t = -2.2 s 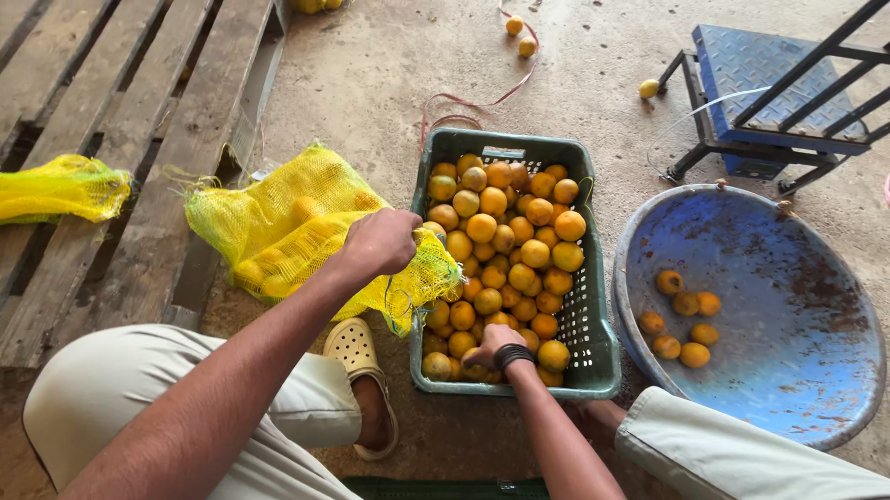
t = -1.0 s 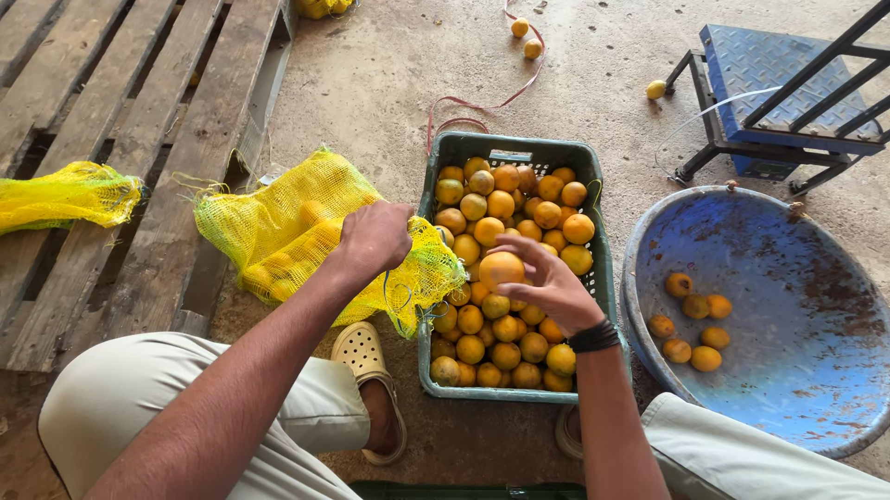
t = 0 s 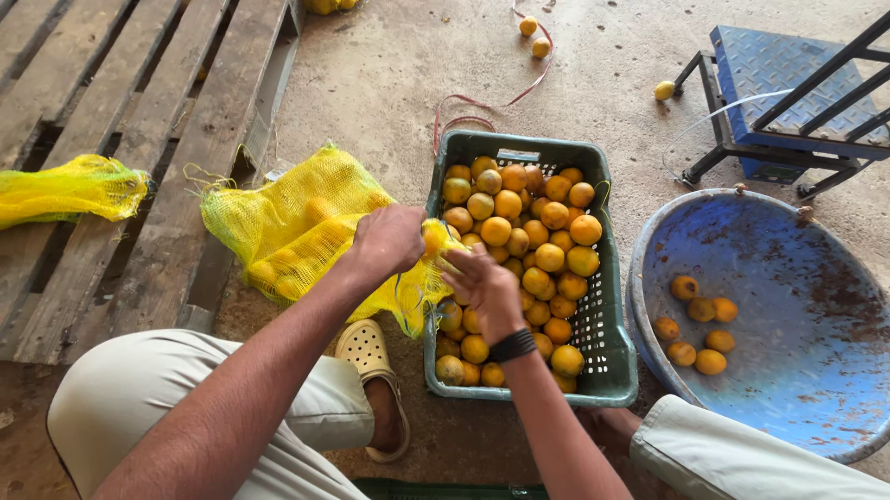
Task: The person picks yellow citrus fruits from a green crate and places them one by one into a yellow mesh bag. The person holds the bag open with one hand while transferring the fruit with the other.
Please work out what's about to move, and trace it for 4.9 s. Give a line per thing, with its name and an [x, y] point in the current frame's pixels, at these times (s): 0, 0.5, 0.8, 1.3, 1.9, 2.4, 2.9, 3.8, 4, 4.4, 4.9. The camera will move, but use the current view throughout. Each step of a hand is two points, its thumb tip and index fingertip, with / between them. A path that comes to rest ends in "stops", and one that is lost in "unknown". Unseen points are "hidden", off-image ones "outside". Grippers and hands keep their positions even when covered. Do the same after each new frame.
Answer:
yellow citrus fruit: [499, 305] [497, 305] [496, 304] [535, 264] [478, 283] hidden hidden hidden hidden hidden hidden
yellow citrus fruit: hidden hidden hidden hidden hidden hidden [485, 291] [510, 264] [531, 268] [498, 285] hidden
right hand: [480, 248]/[458, 252] [495, 317]/[504, 291] [489, 314]/[497, 287] [546, 266]/[533, 240] [474, 278]/[469, 268] [481, 259]/[464, 249] [477, 299]/[483, 275] [533, 267]/[517, 245] [546, 266]/[530, 246] [513, 265]/[490, 272] [478, 277]/[464, 285]

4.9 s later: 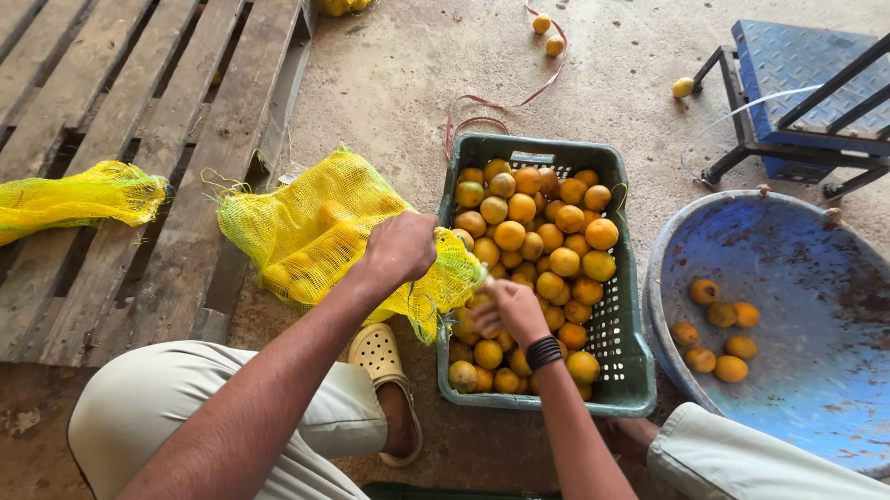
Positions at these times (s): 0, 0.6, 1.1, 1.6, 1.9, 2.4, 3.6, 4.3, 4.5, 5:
yellow citrus fruit: [463, 375] [456, 372] [513, 297] [475, 294] [458, 293] hidden hidden hidden hidden hidden
left hand: [425, 240]/[429, 239] [426, 236]/[428, 235] [443, 232]/[436, 227] [448, 220]/[440, 221] [449, 221]/[440, 219] [438, 205]/[434, 205] [404, 234]/[413, 219] [411, 233]/[420, 224] [417, 226]/[425, 221] [421, 231]/[428, 226]
right hand: [490, 284]/[476, 292] [464, 383]/[455, 356] [533, 283]/[491, 276] [491, 266]/[465, 276] [473, 270]/[457, 267] [526, 282]/[503, 286] [519, 281]/[507, 295] [508, 234]/[498, 242] [505, 237]/[518, 223] [514, 252]/[509, 241]

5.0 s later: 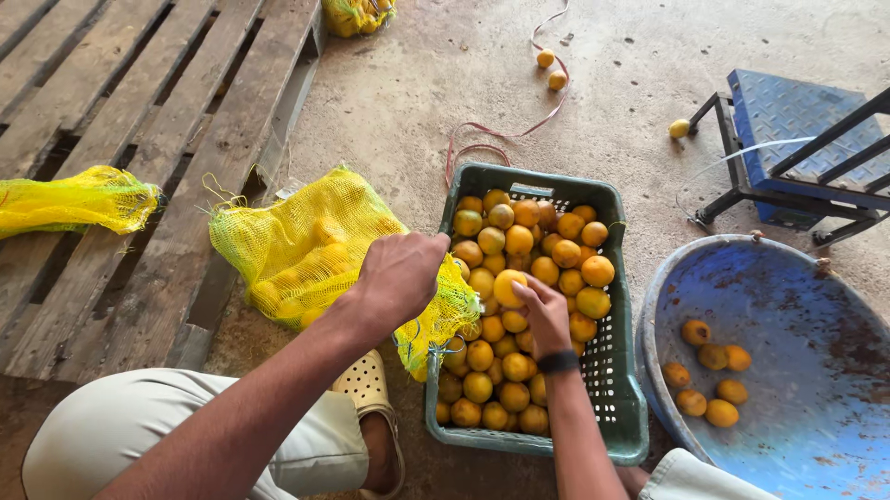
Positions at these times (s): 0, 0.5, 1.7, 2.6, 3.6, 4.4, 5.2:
yellow citrus fruit: [510, 287] [496, 322] hidden hidden hidden hidden hidden
yellow citrus fruit: hidden hidden [465, 249] [729, 342] stops
yellow citrus fruit: hidden hidden hidden [488, 282] [453, 319] hidden hidden
yellow citrus fruit: hidden hidden hidden hidden hidden [515, 369] [497, 342]
left hand: [422, 260]/[429, 255] [421, 267]/[429, 258] [428, 268]/[435, 260] [434, 274]/[444, 267] [453, 267]/[448, 262] [450, 265]/[445, 262] [440, 286]/[434, 276]
right hand: [514, 283]/[508, 270] [486, 307]/[473, 303] [478, 260]/[463, 242] [529, 279]/[528, 269] [453, 314]/[445, 302] [500, 354]/[530, 323] [502, 340]/[492, 330]

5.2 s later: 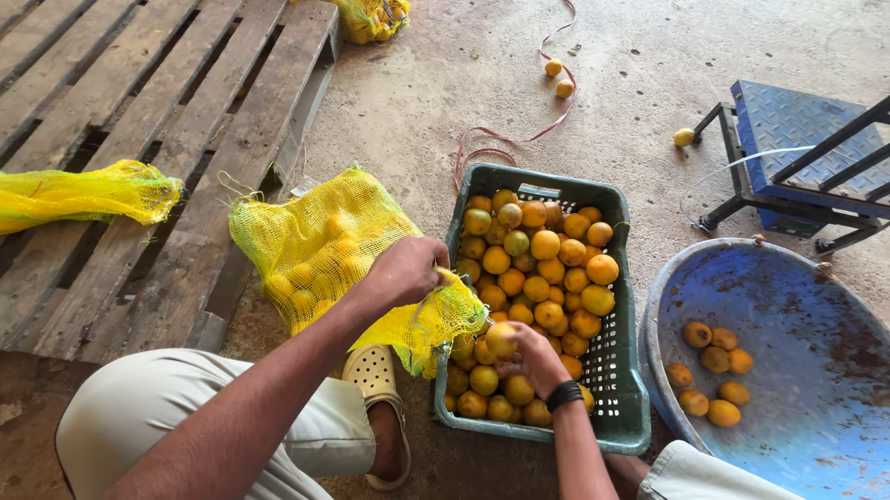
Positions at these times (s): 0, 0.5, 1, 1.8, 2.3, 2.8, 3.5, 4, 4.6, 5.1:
yellow citrus fruit: [502, 339] [458, 311] hidden hidden hidden hidden hidden hidden hidden hidden
yellow citrus fruit: [598, 300] [598, 300] [598, 300] [598, 300] [575, 307] [555, 333] hidden hidden hidden hidden
yellow citrus fruit: [602, 269] [602, 269] [602, 269] [602, 269] [602, 269] [602, 269] [602, 269] [571, 333] [506, 303] [507, 290]
left hand: [448, 281]/[443, 272] [435, 266]/[444, 258] [447, 257]/[444, 257] [457, 258]/[452, 255] [457, 257]/[452, 257] [463, 256]/[457, 258] [451, 242]/[448, 242] [450, 251]/[447, 252] [452, 246]/[449, 245] [447, 245]/[442, 244]
right hand: [507, 337]/[497, 328] [459, 305]/[445, 293] [489, 307]/[467, 311] [577, 332]/[602, 295] [562, 310]/[585, 296] [566, 305]/[541, 307] [526, 285]/[515, 294] [563, 340]/[570, 321] [529, 299]/[502, 296] [525, 288]/[507, 278]

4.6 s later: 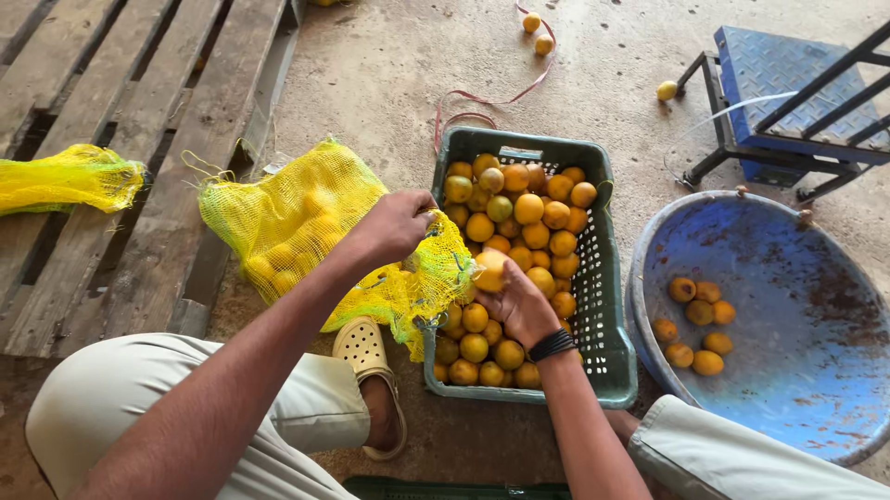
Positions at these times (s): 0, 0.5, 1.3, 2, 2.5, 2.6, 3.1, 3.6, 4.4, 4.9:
yellow citrus fruit: [491, 269] [490, 255] [511, 255] [512, 247] [512, 254] [505, 260] hidden hidden hidden hidden
right hand: [516, 265]/[489, 263] [510, 253]/[492, 245] [528, 250]/[512, 238] [525, 255]/[519, 232] [522, 253]/[516, 242] [515, 258]/[505, 248] [469, 269]/[448, 274] [529, 295]/[540, 265] [449, 335]/[456, 313] [442, 382]/[437, 346]

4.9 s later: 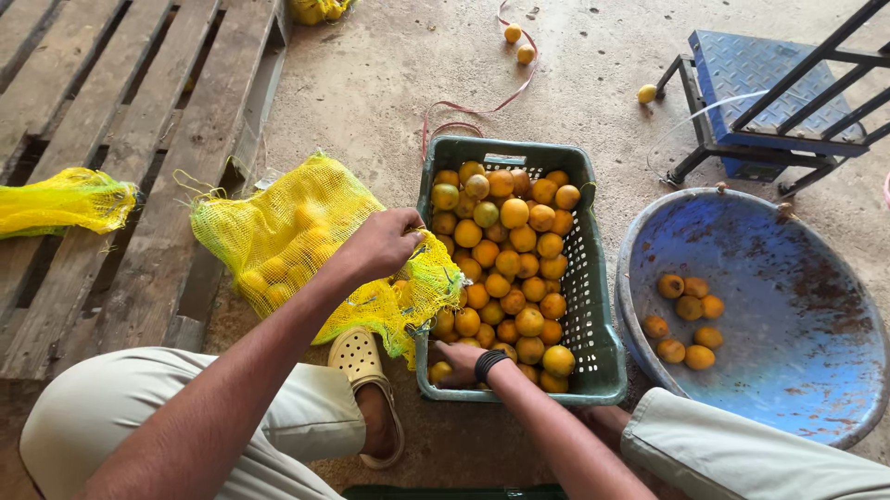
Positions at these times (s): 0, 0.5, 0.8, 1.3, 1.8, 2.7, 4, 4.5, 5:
yellow citrus fruit: [441, 372] [435, 314] hidden hidden hidden hidden hidden hidden hidden
yellow citrus fruit: hidden hidden hidden [532, 317] [513, 277] [421, 297] hidden hidden hidden
right hand: [441, 384]/[435, 348] [452, 298]/[436, 303] [483, 266]/[476, 269] [527, 317]/[548, 303] [537, 274]/[512, 252] [418, 281]/[411, 280] [447, 266]/[425, 267] [506, 282]/[500, 252] [501, 280]/[506, 256]

